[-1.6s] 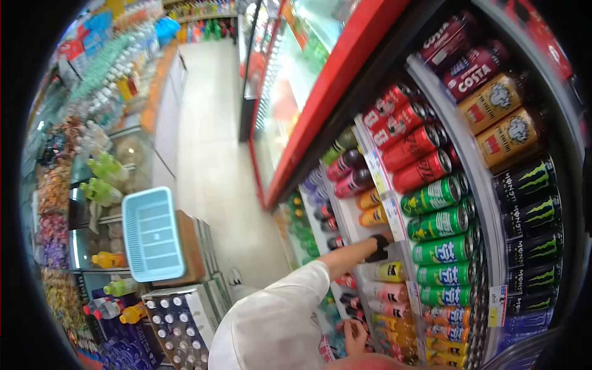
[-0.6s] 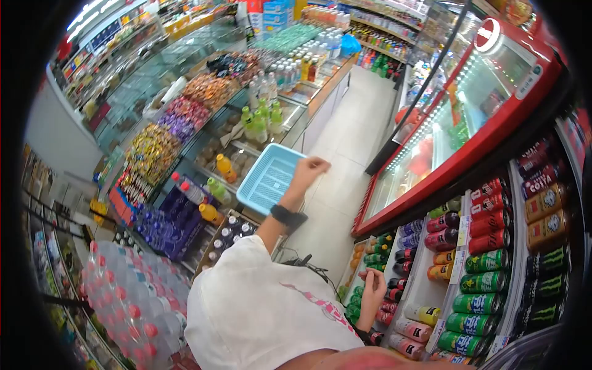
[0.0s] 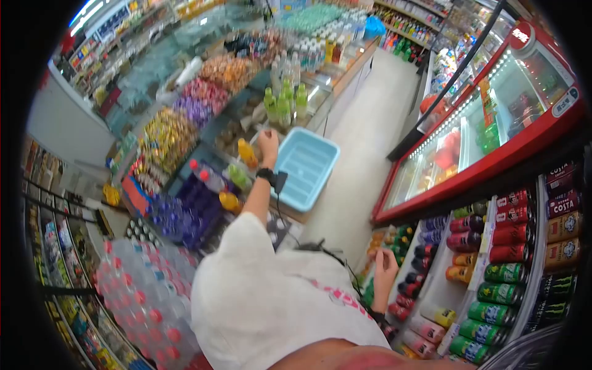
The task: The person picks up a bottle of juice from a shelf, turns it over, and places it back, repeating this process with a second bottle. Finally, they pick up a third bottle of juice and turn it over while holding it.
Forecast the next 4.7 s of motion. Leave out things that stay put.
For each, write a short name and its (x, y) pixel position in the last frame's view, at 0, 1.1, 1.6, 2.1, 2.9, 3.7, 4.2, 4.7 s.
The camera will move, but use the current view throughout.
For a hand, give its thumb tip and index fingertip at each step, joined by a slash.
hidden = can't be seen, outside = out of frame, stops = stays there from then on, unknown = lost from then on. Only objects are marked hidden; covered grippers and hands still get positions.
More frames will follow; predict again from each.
light green juice bottle: (283, 111) (283, 111) (295, 104) (406, 219) (429, 264) (421, 283) (436, 296) (454, 301)
left hand: (273, 130)/(271, 132) (289, 100)/(282, 98) (307, 94)/(300, 88) (430, 196)/(430, 195) (445, 270)/(442, 265) (430, 292)/(430, 279) (443, 295)/(437, 292) (453, 305)/(457, 294)
right hand: (380, 252)/(377, 251) (370, 246)/(367, 247) (382, 244)/(378, 244) (393, 240)/(420, 231) (425, 286)/(422, 271) (417, 291)/(419, 287) (405, 311)/(401, 307) (398, 324)/(394, 321)

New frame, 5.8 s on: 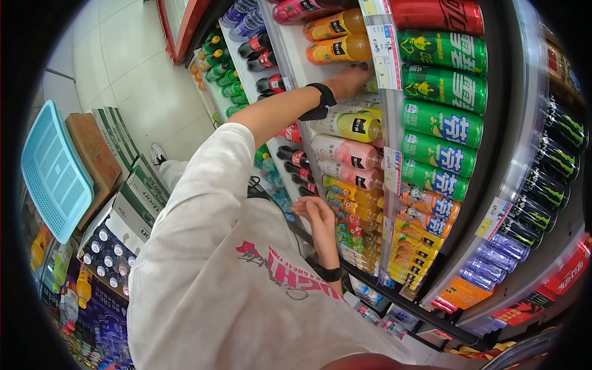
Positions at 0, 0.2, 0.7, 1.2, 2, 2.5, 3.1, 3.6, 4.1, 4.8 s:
light green juice bottle: (61, 268) (61, 268) (61, 268) (61, 268) (61, 268) (61, 263) hidden (58, 206) (210, 119) (258, 104)
left hand: (365, 91)/(374, 73) (359, 93)/(379, 76) (353, 92)/(372, 82) (259, 115)/(265, 89) unknown

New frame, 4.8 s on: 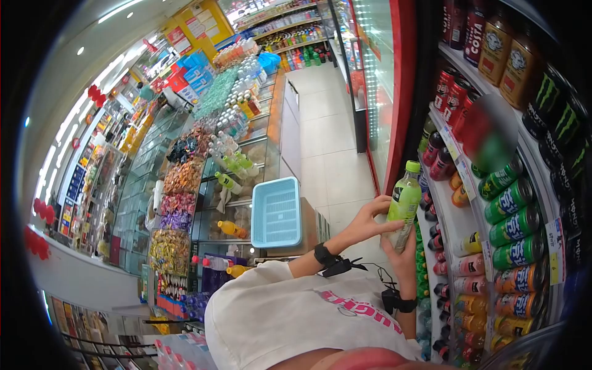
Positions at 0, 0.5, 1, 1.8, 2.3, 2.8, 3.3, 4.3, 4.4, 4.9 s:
light green juice bottle: (403, 207) (406, 205) (405, 207) (425, 218) (450, 224) (474, 221) (477, 225) (474, 220) stops
left hand: (401, 225)/(402, 210) (402, 226)/(405, 208) (402, 214)/(406, 211) (424, 235)/(427, 221) (449, 233)/(441, 223) (474, 229)/(473, 215) (486, 221)/(489, 206) (466, 229)/(468, 218) (465, 230)/(467, 217) (470, 225)/(473, 207)
right hand: (386, 237)/(401, 219) (388, 239)/(403, 221) (392, 245)/(406, 225) (409, 248)/(422, 230) (424, 261)/(433, 259) (425, 284)/(431, 281) (426, 290)/(429, 287) (410, 285)/(410, 284) stops

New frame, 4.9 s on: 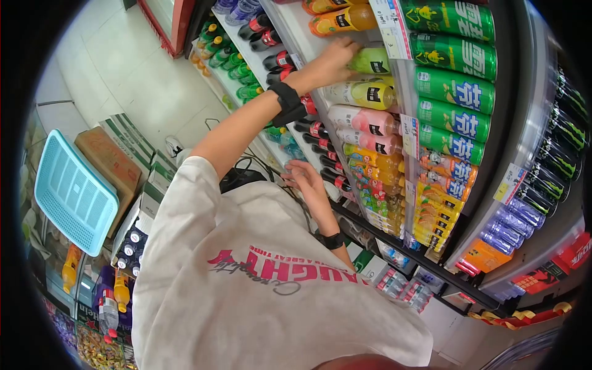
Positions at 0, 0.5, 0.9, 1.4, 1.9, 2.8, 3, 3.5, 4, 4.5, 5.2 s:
light green juice bottle: hidden hidden hidden hidden hidden hidden hidden hidden (261, 132) (315, 100) (353, 69)
left hand: (358, 70)/(362, 47) (364, 74)/(370, 48) (317, 84)/(326, 72) (34, 198)/(36, 169) unknown
right hand: (296, 170)/(291, 162) (298, 167)/(292, 160) (290, 156)/(283, 150) (261, 127)/(253, 117) (194, 135)/(187, 127) (191, 149)/(190, 144) (192, 150)/(190, 146) (192, 155)/(208, 112) (250, 200)/(261, 153) (298, 161)/(315, 134) (311, 172)/(306, 161)

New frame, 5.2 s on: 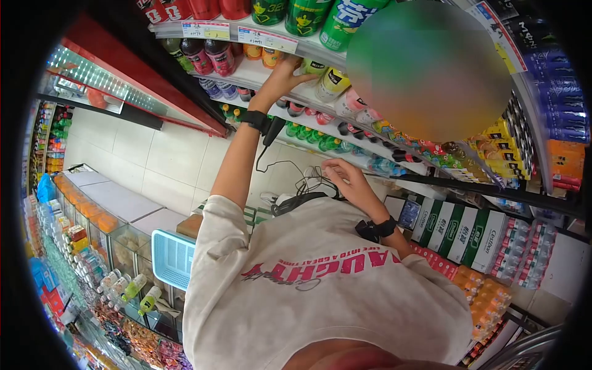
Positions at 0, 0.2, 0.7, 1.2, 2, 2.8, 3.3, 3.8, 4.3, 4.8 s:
left hand: (314, 77)/(309, 58) (316, 77)/(311, 58) (330, 103)/(318, 81) (336, 99)/(323, 82) (330, 111)/(315, 94) (317, 83)/(303, 64) (288, 108)/(285, 109) (139, 277)/(141, 273) (135, 302)/(145, 312) (142, 305)/(146, 310)
right hand: (329, 172)/(324, 165) (328, 171)/(324, 165) (323, 172)/(319, 166) (322, 171)/(319, 167) (340, 148)/(336, 147) (355, 133)/(346, 134) (358, 135)/(350, 138) (316, 137)/(310, 140) (227, 182)/(229, 184) (210, 199)/(212, 199)

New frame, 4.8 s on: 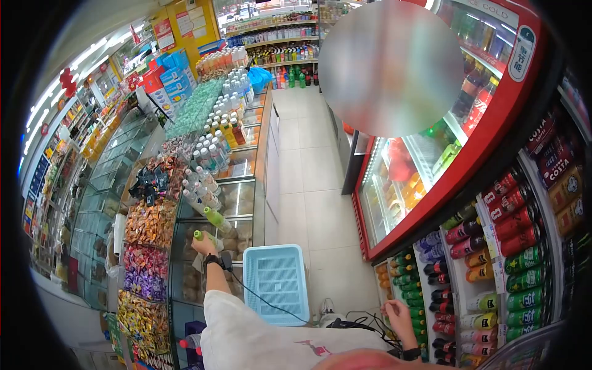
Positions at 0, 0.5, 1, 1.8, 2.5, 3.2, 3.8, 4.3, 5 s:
light green juice bottle: (208, 241) (231, 240) (424, 296) (475, 325) (481, 309) (485, 313) (485, 309) (483, 301) (485, 299)
left hand: (203, 231)/(197, 234) (239, 227)/(229, 227) (428, 260)/(423, 261) (467, 334)/(479, 318) (472, 315)/(484, 300) (475, 318)/(489, 305) (474, 314)/(488, 299) (471, 307)/(485, 291) (473, 304)/(485, 292)
right hand: (387, 304)/(384, 304) (393, 298)/(391, 298) (426, 324)/(434, 296) (463, 342)/(477, 333) (457, 354)/(460, 348) (459, 346)/(463, 340) (487, 308)/(492, 306) (485, 299)/(489, 297) (489, 298)/(492, 295)

